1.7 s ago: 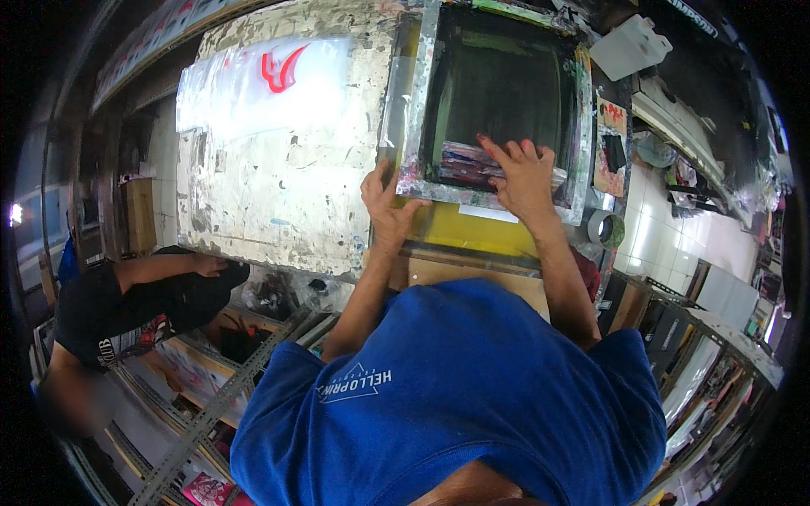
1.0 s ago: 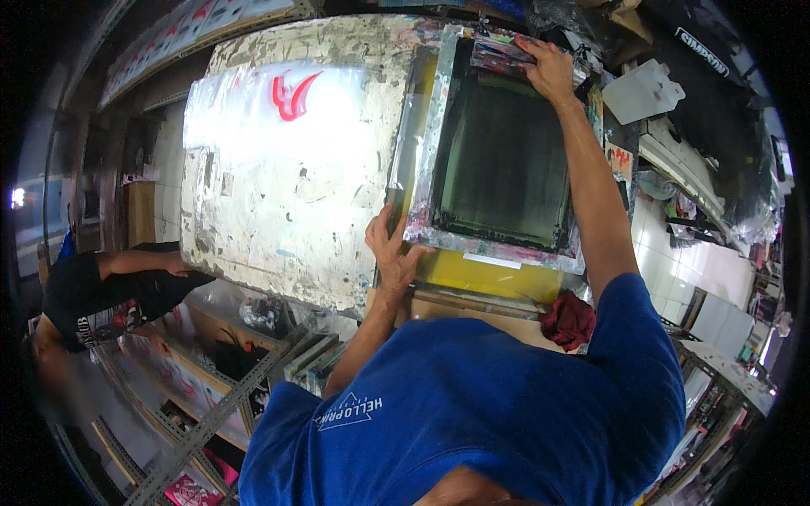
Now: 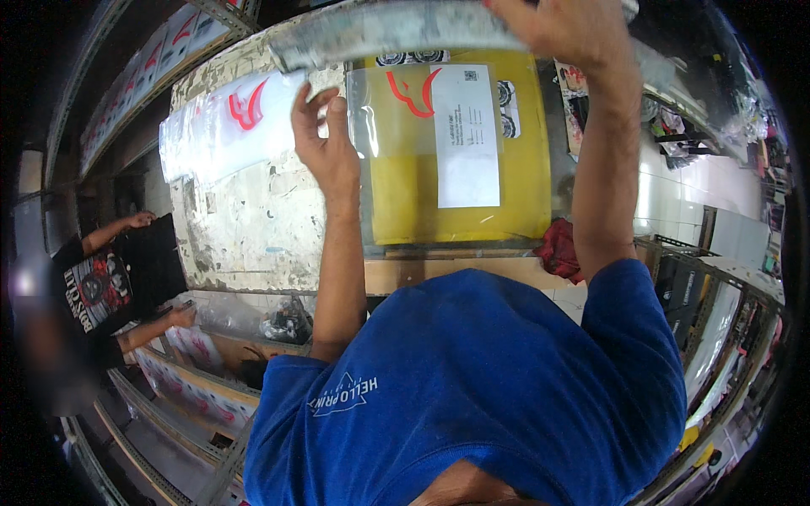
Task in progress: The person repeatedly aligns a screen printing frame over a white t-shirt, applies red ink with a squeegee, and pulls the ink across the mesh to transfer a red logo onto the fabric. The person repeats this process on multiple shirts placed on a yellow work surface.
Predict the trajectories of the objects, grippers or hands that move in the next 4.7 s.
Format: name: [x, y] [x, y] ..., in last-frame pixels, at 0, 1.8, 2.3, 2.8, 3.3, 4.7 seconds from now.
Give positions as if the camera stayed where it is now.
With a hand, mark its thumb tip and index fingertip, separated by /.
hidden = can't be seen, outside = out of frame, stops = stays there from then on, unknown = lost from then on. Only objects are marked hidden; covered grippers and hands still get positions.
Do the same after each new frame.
screen printing frame: [449, 28] outside outside outside outside [451, 94]
clear plastic bag with red logo: [238, 121] [236, 130] [361, 123] [411, 113] [413, 113] hidden
left hand: [339, 105]/[308, 94] [287, 139]/[275, 136] [392, 144]/[377, 125] [455, 141]/[445, 109] [460, 139]/[447, 106] [404, 208]/[374, 186]
right hand: outside outside outside outside outside [458, 104]/[441, 70]

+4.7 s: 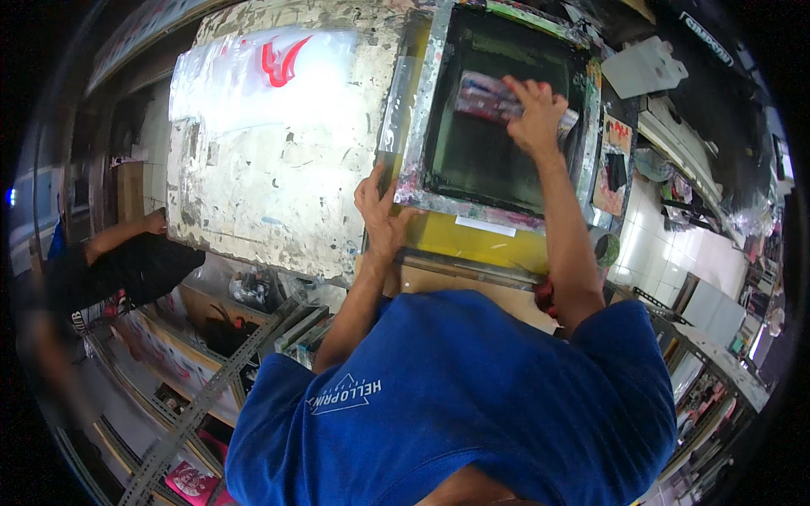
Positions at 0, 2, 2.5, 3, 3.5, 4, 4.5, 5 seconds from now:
screen printing frame: [502, 111] hidden hidden [596, 18] outside [561, 1] [555, 1] [549, 8]
clear plastic bag with red logo: hidden [466, 118] [376, 98] [246, 177] [246, 177] [246, 177] hidden hidden
clear plastic bag with red logo: [268, 78] [268, 78] [268, 78] [268, 78] [346, 103] [459, 120] stops
left hand: [419, 210]/[396, 179] [407, 132]/[402, 134] [299, 143]/[305, 146] [313, 111]/[300, 102] [383, 122]/[380, 111] [481, 154]/[478, 122] [490, 144]/[485, 110] [491, 142]/[485, 107]

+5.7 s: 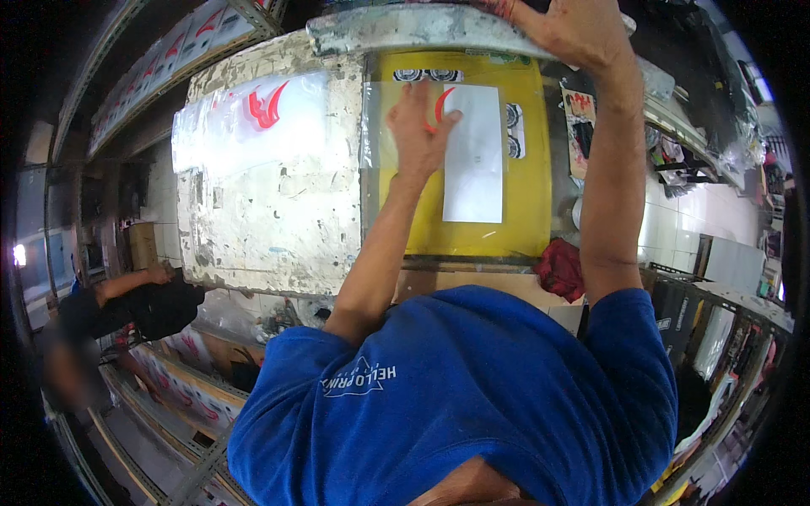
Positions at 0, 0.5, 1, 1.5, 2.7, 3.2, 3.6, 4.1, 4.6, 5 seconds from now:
screen printing frame: [462, 28] [471, 113] [464, 116] [464, 115] hidden hidden hidden outside outside outside
ink-stained squeegee: hidden [470, 166] [469, 85] [465, 29] hidden hidden hidden hidden hidden hidden
clear plastic bag with red logo: [430, 125] hidden hidden hidden [436, 125] [365, 135] [259, 193] [152, 287] [152, 287] hidden
clear plastic bag with red logo: [253, 123] [253, 123] [253, 123] [253, 123] [253, 123] [253, 123] [253, 123] [301, 130] [426, 125] [428, 123]
left hand: [452, 115]/[423, 81] [410, 210]/[381, 180] [412, 218]/[384, 194] [409, 219]/[383, 195] [383, 155]/[377, 156] [303, 183]/[306, 183] [283, 162]/[267, 157] [342, 137]/[338, 133] [460, 159]/[451, 130] [466, 155]/[455, 125]
right hand: outside [471, 168]/[460, 137] [475, 97]/[460, 64] [475, 36]/[466, 13] unknown

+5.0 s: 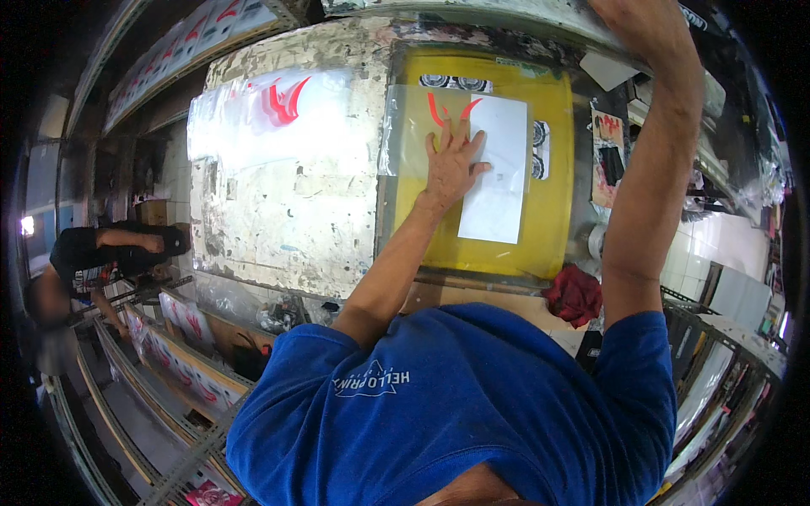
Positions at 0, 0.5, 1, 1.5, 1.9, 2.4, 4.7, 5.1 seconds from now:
screen printing frame: [500, 13] [499, 24] [495, 118] [490, 131] [486, 130] [491, 129] [532, 9] [528, 15]
ink-stained squeegee: hidden hidden [493, 159] [492, 148] [498, 44] [509, 78] hidden hidden
clear plastic bag with red logo: [453, 133] [449, 134] hidden hidden hidden hidden [228, 220] [228, 220]
clear plastic bag with red logo: [272, 116] [272, 116] [272, 116] [272, 116] [272, 116] [272, 116] [274, 120] [396, 148]
left hand: [488, 168]/[480, 136] [490, 163]/[481, 128] [428, 206]/[388, 163] [429, 229]/[400, 199] [429, 230]/[400, 198] [425, 225]/[397, 197] [328, 136]/[322, 134] [433, 171]/[420, 150]
right hand: outside outside [509, 162]/[497, 131] [500, 160]/[487, 123] [504, 49]/[491, 25] [523, 81]/[519, 52] outside outside

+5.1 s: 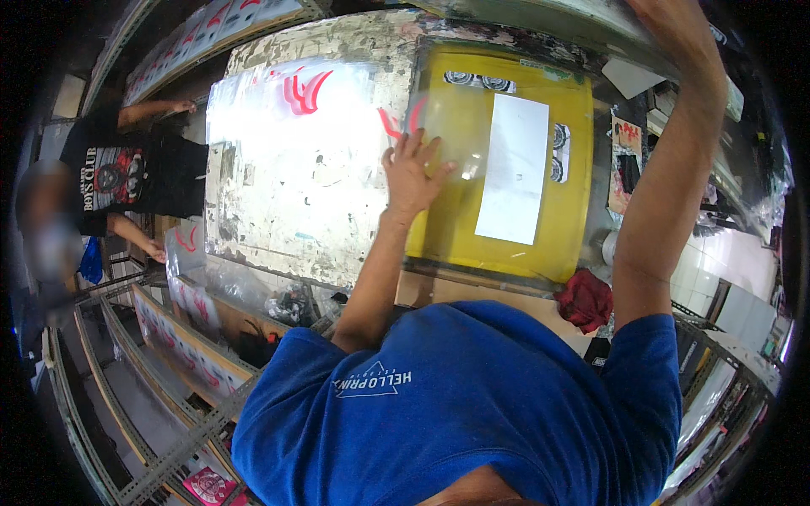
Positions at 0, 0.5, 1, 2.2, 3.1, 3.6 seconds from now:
screen printing frame: [557, 18] [547, 15] [539, 22] [513, 124] [519, 125] [525, 98]
ink-stained squeegee: hidden hidden hidden [508, 173] [539, 44] [530, 111]
clear plastic bag with red logo: [418, 142] [476, 133] [477, 134] hidden hidden [506, 173]
left hand: [453, 167]/[441, 146] [504, 169]/[502, 140] [510, 171]/[508, 139] [445, 222]/[419, 193] [445, 223]/[424, 193] [422, 150]/[385, 120]
right hand: outside outside outside [511, 187]/[501, 148] [549, 49]/[546, 23] [570, 139]/[549, 89]

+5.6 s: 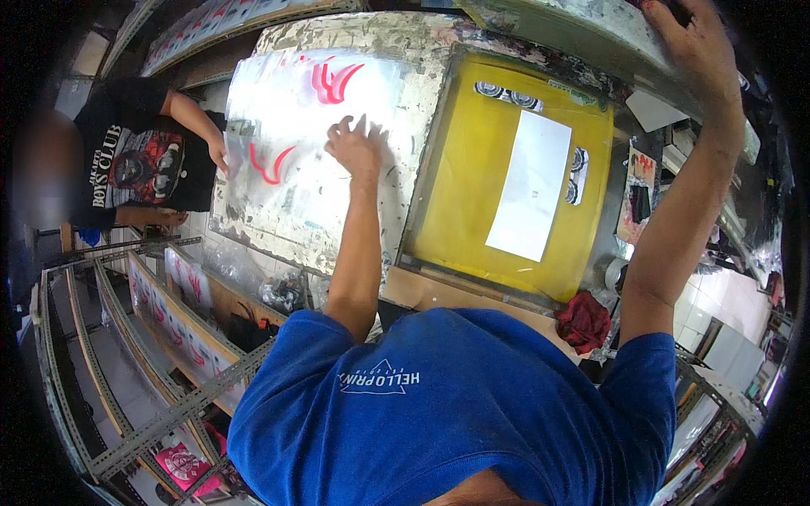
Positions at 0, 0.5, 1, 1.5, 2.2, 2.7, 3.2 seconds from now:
screen printing frame: [601, 35] [601, 44] [597, 47] [591, 53] [558, 131] [534, 149] [530, 150]
ink-stained squeegee: hidden hidden hidden hidden [560, 146] [524, 194] [553, 75]
clear plastic bag with red logo: [324, 99] [441, 146] [497, 147] [499, 146] hidden hidden hidden
left hand: [375, 126]/[364, 117] [469, 175]/[457, 150] [516, 187]/[518, 156] [524, 188]/[525, 153] [476, 184]/[431, 131] [454, 229]/[436, 201] [453, 232]/[434, 202]
right hand: [656, 9]/outside [647, 10]/outside [659, 4]/outside [660, 13]/outside [579, 163]/[581, 125] [525, 209]/[522, 169] [557, 81]/[549, 53]

